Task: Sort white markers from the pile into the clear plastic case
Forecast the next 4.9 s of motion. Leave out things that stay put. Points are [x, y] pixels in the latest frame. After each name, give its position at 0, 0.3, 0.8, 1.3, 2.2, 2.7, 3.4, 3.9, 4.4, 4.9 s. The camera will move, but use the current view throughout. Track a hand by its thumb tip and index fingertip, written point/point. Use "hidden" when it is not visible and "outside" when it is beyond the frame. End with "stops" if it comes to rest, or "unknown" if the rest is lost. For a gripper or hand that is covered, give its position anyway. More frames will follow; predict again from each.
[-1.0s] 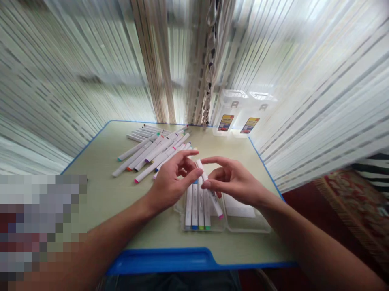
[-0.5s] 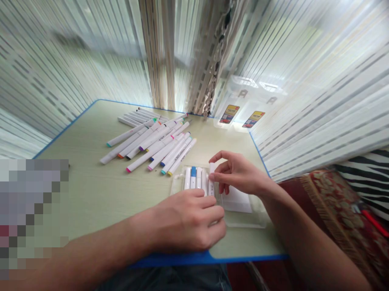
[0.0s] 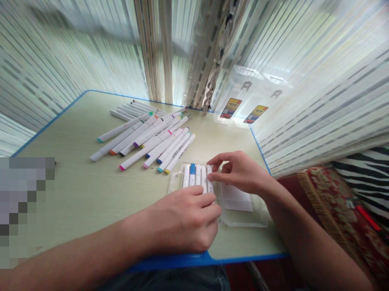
left hand: [215, 222]/[207, 225] [213, 219]/[206, 223] [213, 218]/[206, 223] [216, 219]/[213, 220] [214, 221]/[215, 221] [217, 223]/[214, 224] [214, 206]/[212, 204] [123, 110]/[132, 113] [130, 125]/[132, 116] [91, 105]/[83, 109]
right hand: [208, 178]/[207, 170] [207, 179]/[207, 171] [207, 180]/[207, 169] [208, 180]/[207, 168] [208, 180]/[207, 169] [209, 180]/[207, 167] [212, 158]/[212, 161] [214, 153]/[211, 160] [213, 154]/[209, 159] [213, 154]/[210, 157]

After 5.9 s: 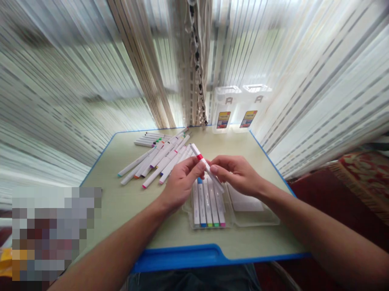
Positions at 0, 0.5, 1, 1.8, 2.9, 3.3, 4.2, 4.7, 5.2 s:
white marker with red band: [207, 167] [206, 161] [206, 164] [199, 156] [214, 159] [215, 159] [217, 167] stops
left hand: [207, 164]/[210, 168] [195, 156]/[196, 159] [202, 168]/[210, 157] [193, 156]/[198, 153] [200, 163]/[196, 155] [202, 165]/[196, 158] [201, 164]/[200, 170] [205, 174]/[203, 165] [200, 164]/[201, 170]
right hand: [209, 169]/[211, 178] [211, 165]/[209, 166] [221, 149]/[223, 151] [224, 145]/[221, 148] [213, 159]/[212, 160] [214, 161]/[216, 163] [216, 166]/[220, 170] [216, 163]/[221, 169] [216, 166]/[217, 168]

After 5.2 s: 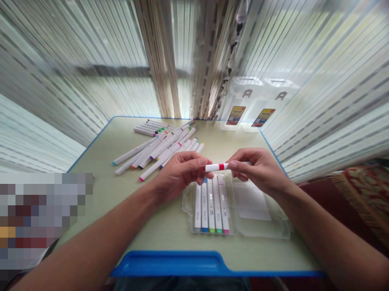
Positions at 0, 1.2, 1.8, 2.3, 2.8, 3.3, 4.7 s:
white marker with red band: [228, 166] [229, 163] [230, 164] [225, 165] [226, 168] [225, 169] [215, 155]
left hand: [212, 162]/[210, 168] [210, 165]/[211, 162] [212, 170]/[211, 165] [215, 168]/[212, 165] [218, 173]/[214, 169] [219, 171]/[217, 171] [195, 144]/[199, 148]
right hand: [227, 165]/[227, 168] [225, 165]/[227, 165] [226, 166]/[227, 167] [222, 169]/[222, 168] [219, 173]/[220, 171] [218, 176]/[219, 172] [239, 161]/[228, 154]

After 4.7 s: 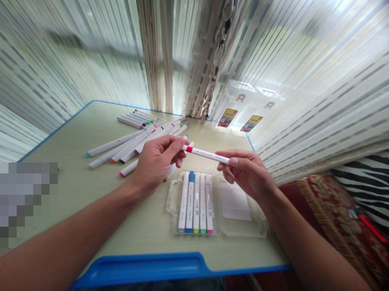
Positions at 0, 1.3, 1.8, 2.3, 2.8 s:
white marker with red band: [206, 154] [209, 151] [208, 155] [212, 166] [213, 169]
left hand: [187, 141]/[190, 146] [191, 148]/[197, 146] [199, 157]/[196, 154] [203, 170]/[203, 166] [205, 173]/[205, 171]
right hand: [229, 162]/[219, 154] [229, 150]/[225, 148] [218, 157]/[217, 155] [207, 171]/[208, 168] [205, 174]/[209, 173]

